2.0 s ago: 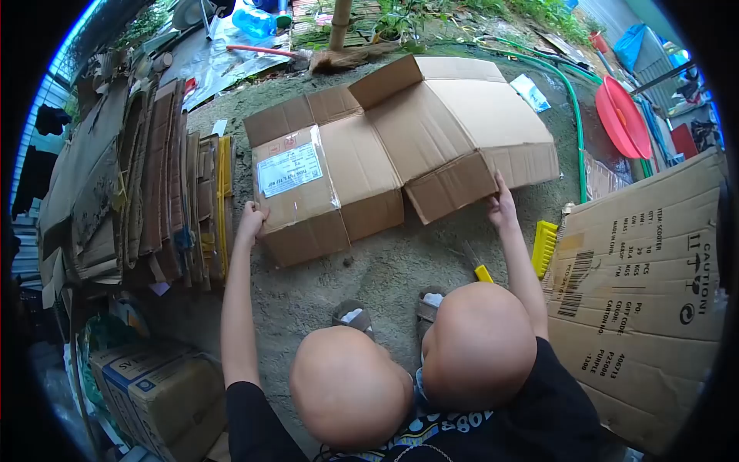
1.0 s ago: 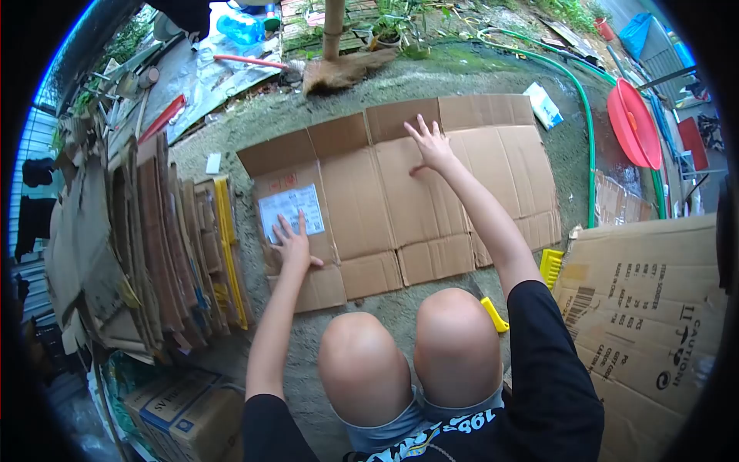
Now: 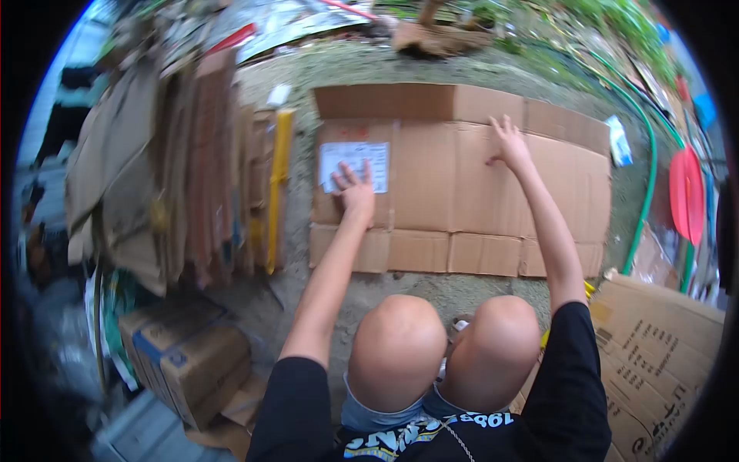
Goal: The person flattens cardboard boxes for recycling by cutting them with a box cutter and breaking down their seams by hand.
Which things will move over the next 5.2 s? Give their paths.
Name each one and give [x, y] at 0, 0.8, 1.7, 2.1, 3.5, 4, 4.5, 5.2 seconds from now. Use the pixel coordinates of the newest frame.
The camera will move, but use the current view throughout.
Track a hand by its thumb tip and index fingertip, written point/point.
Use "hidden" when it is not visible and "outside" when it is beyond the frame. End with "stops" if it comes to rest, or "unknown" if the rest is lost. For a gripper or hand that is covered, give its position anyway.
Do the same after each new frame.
torn, stained flattened cardboard box: [121, 167] [92, 195] [65, 235] [85, 185] hidden [504, 228] [478, 197] [489, 286]
left hand: [370, 225]/[365, 161] [142, 210]/[134, 206] [119, 311]/[127, 277] [80, 285]/[82, 267] unknown
right hand: [491, 165]/[495, 119] [337, 183]/[357, 159] [44, 213]/[48, 179] unknown

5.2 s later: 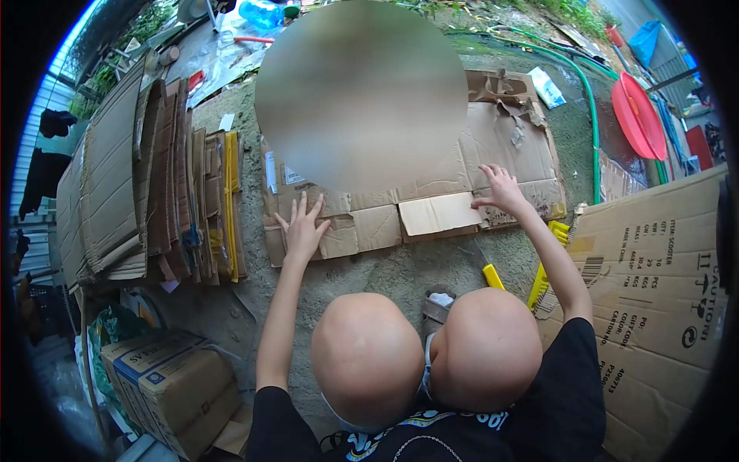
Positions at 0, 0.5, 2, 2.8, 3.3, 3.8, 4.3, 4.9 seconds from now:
torn, stained flattened cardboard box: [416, 199] [535, 172] stops
brown cardboard box with shipping label and red stamp: hidden hidden hidden [473, 35] [494, 35] [512, 29] [569, 85] [347, 136]
small folded cardboard scrap: hidden hidden outside [473, 136] [443, 236] [443, 236] [443, 236] hidden
left hand: [328, 223]/[321, 196] [317, 226]/[307, 200] unknown
right hand: [475, 205]/[482, 166] [475, 215]/[471, 174] [343, 172]/[332, 141] [532, 103]/[531, 98] [544, 100]/[552, 80] [556, 85]/[569, 70] [527, 94]/[554, 82] [512, 138]/[509, 143]

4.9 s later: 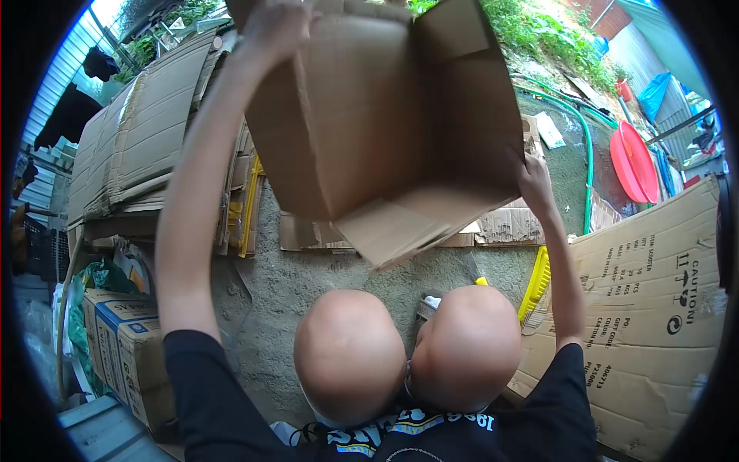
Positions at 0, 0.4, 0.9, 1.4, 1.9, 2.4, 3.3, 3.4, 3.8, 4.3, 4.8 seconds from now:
brown cardboard box with shipping label and red stamp: [387, 127] [404, 158] [415, 163] [408, 169] [425, 163] [436, 157] [429, 163] [422, 163] [418, 161] [420, 168] [430, 166]
yellow-handled cutter knife: [480, 281] [480, 281] [480, 281] [480, 281] [485, 283] [495, 236] [481, 228] [483, 234] [479, 238] [482, 256] [487, 298]
left hand: [306, 12]/outside [374, 177]/[367, 142] [370, 204]/[360, 154] [367, 191]/[360, 156] [467, 210]/[460, 198] [461, 214]/[454, 212] [452, 217]/[454, 217] [446, 196]/[447, 195] [451, 207]/[452, 206] [450, 180]/[458, 165] [406, 237]/[413, 209]
right hand: [510, 149]/[508, 156] [476, 180]/[491, 192] [511, 180]/[509, 188] [520, 201]/[514, 211] [482, 291]/[490, 282] [493, 236]/[495, 242] [480, 234]/[485, 238] [479, 235]/[484, 240] [478, 239]/[482, 245] [480, 247]/[478, 254] [491, 256]/[509, 224]

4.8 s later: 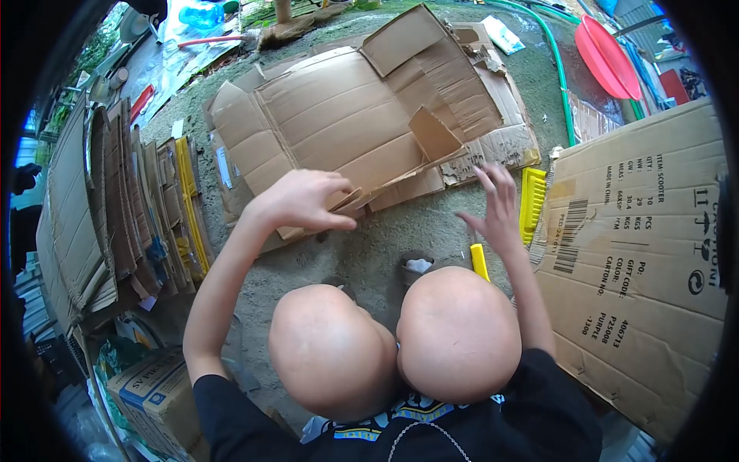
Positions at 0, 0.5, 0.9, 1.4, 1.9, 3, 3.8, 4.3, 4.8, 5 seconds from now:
brown cardboard box with shipping label and red stamp: [352, 127] [339, 142] [338, 147] [331, 147] [335, 137] [356, 120] [356, 121] stops
torn-off cardboard flap: hidden hidden hidden hidden hidden [257, 71] [270, 65] [290, 99] [286, 43] [267, 33]
left hand: [348, 227]/[349, 186] [356, 271]/[379, 245] [393, 242]/[403, 214] [322, 280]/[297, 255] [277, 168]/[260, 176] [268, 85]/[255, 95] [264, 72]/[260, 72] [242, 108]/[246, 108] [285, 44]/[273, 51] [261, 39]/[258, 42]
right hand: [465, 210]/[478, 169] [469, 186]/[460, 176] [476, 190]/[454, 177] [464, 165]/[458, 163] [407, 106]/[401, 82] [417, 113]/[420, 91] [394, 124]/[396, 91] unknown

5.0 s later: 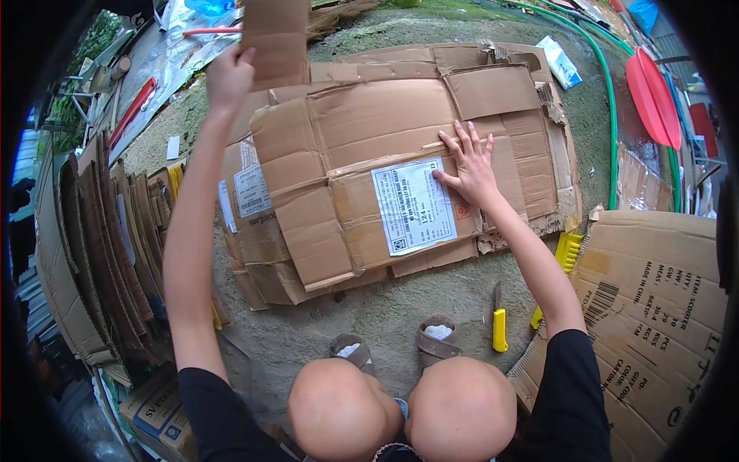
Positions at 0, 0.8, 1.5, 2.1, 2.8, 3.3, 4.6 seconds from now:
brown cardboard box with shipping label and red stamp: [393, 173] [397, 175] [405, 172] [421, 174] [411, 196] [405, 191] [405, 191]
torn-off cardboard flap: [275, 40] [300, 154] [329, 154] [356, 150] [319, 194] [309, 197] [309, 197]
left hand: [265, 51]/[262, 53] [272, 163]/[280, 165] [305, 170]/[296, 172] [329, 161]/[317, 165] [307, 211]/[285, 197] [211, 420]/[192, 424] outside
right hand: [434, 175]/[443, 132] [435, 171]/[445, 133] [486, 168]/[494, 136] [505, 162]/[511, 133] [405, 277]/[374, 231] [414, 264]/[389, 233] [466, 289]/[465, 265]

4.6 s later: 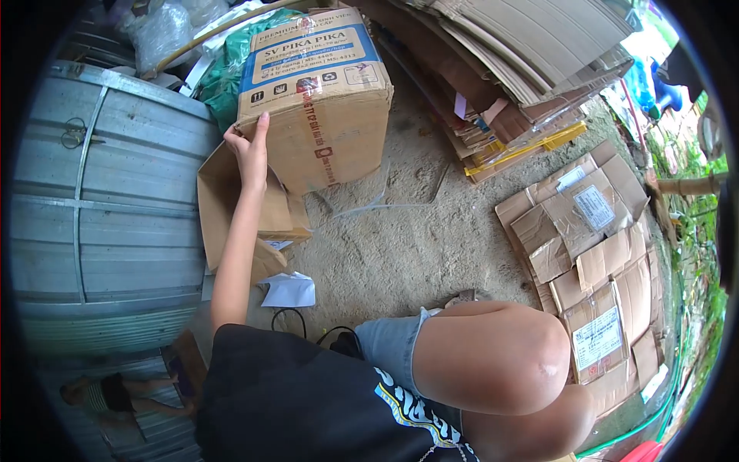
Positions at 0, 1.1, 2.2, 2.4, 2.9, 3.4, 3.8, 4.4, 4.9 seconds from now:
yellow-handled cutter knife: hidden hidden hidden [602, 289] [601, 146] hidden hidden hidden hidden
blue-striped SV Pika Pika cardboard box: [318, 102] [301, 117] [299, 103] [304, 92] [292, 91] [189, 4] hidden hidden hidden
left hand: [264, 115]/[241, 120] [272, 158]/[265, 150] [278, 138]/[281, 129] [289, 126]/[292, 115] [269, 152]/[284, 134] unknown
right hand: [557, 376]/[574, 367] [552, 379]/[568, 372] [565, 348]/[580, 334] [592, 294]/[604, 272] [610, 147]/[613, 146] unknown

